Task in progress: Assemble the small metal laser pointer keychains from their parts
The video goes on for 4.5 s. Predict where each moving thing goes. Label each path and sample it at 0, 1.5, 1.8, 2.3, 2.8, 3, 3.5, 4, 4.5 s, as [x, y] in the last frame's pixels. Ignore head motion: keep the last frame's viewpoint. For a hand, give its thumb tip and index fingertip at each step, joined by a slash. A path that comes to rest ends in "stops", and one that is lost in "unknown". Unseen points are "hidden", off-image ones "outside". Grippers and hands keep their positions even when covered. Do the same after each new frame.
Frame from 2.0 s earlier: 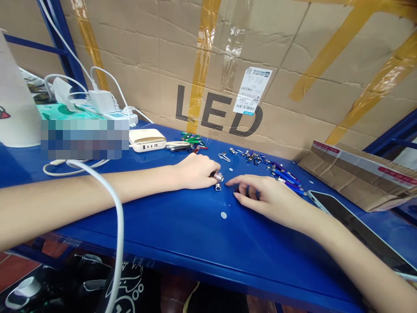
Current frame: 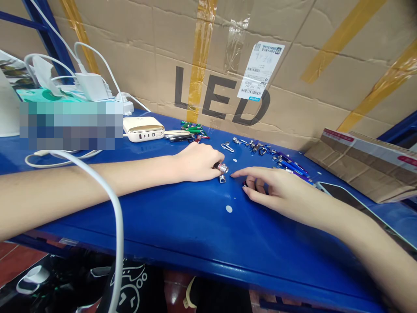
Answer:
purple carabiner clip: [246, 186] [246, 186] [246, 186] [249, 184] [247, 178] [247, 175] [241, 171] stops
left hand: [219, 166]/[212, 170] [220, 166]/[214, 170] [220, 166]/[213, 170] [221, 165]/[213, 169] [219, 164]/[211, 168] [219, 163]/[211, 169] [231, 159]/[211, 167] [230, 167]/[212, 173] [230, 168]/[214, 172]
right hand: [245, 189]/[232, 177] [247, 190]/[233, 178] [247, 190]/[233, 178] [248, 187]/[238, 177] [255, 185]/[244, 172] [259, 184]/[244, 172] [248, 172]/[242, 173] [246, 176]/[240, 176] [245, 175]/[239, 175]

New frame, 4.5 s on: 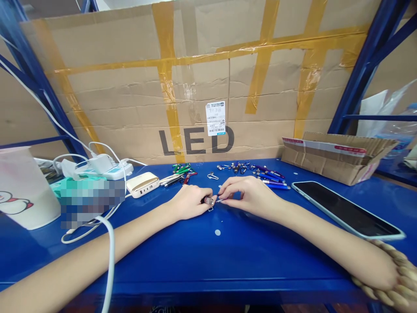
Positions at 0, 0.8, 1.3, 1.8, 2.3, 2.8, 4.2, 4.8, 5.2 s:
right hand: [224, 201]/[221, 202] [225, 205]/[223, 206] [225, 206]/[220, 206] [226, 205]/[223, 207] [226, 206]/[224, 208] [227, 206]/[225, 208] [229, 209]/[222, 202] [232, 220]/[224, 206] unknown

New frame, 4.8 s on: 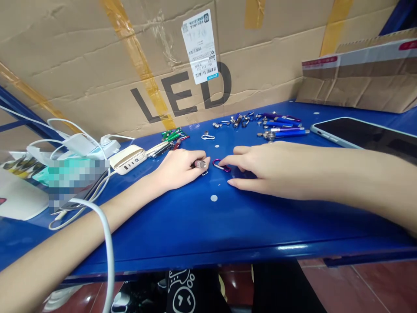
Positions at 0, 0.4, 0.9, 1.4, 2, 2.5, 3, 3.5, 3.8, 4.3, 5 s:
purple carabiner clip: [222, 166] [221, 169] [221, 169] [210, 169] [211, 160] [213, 161] stops

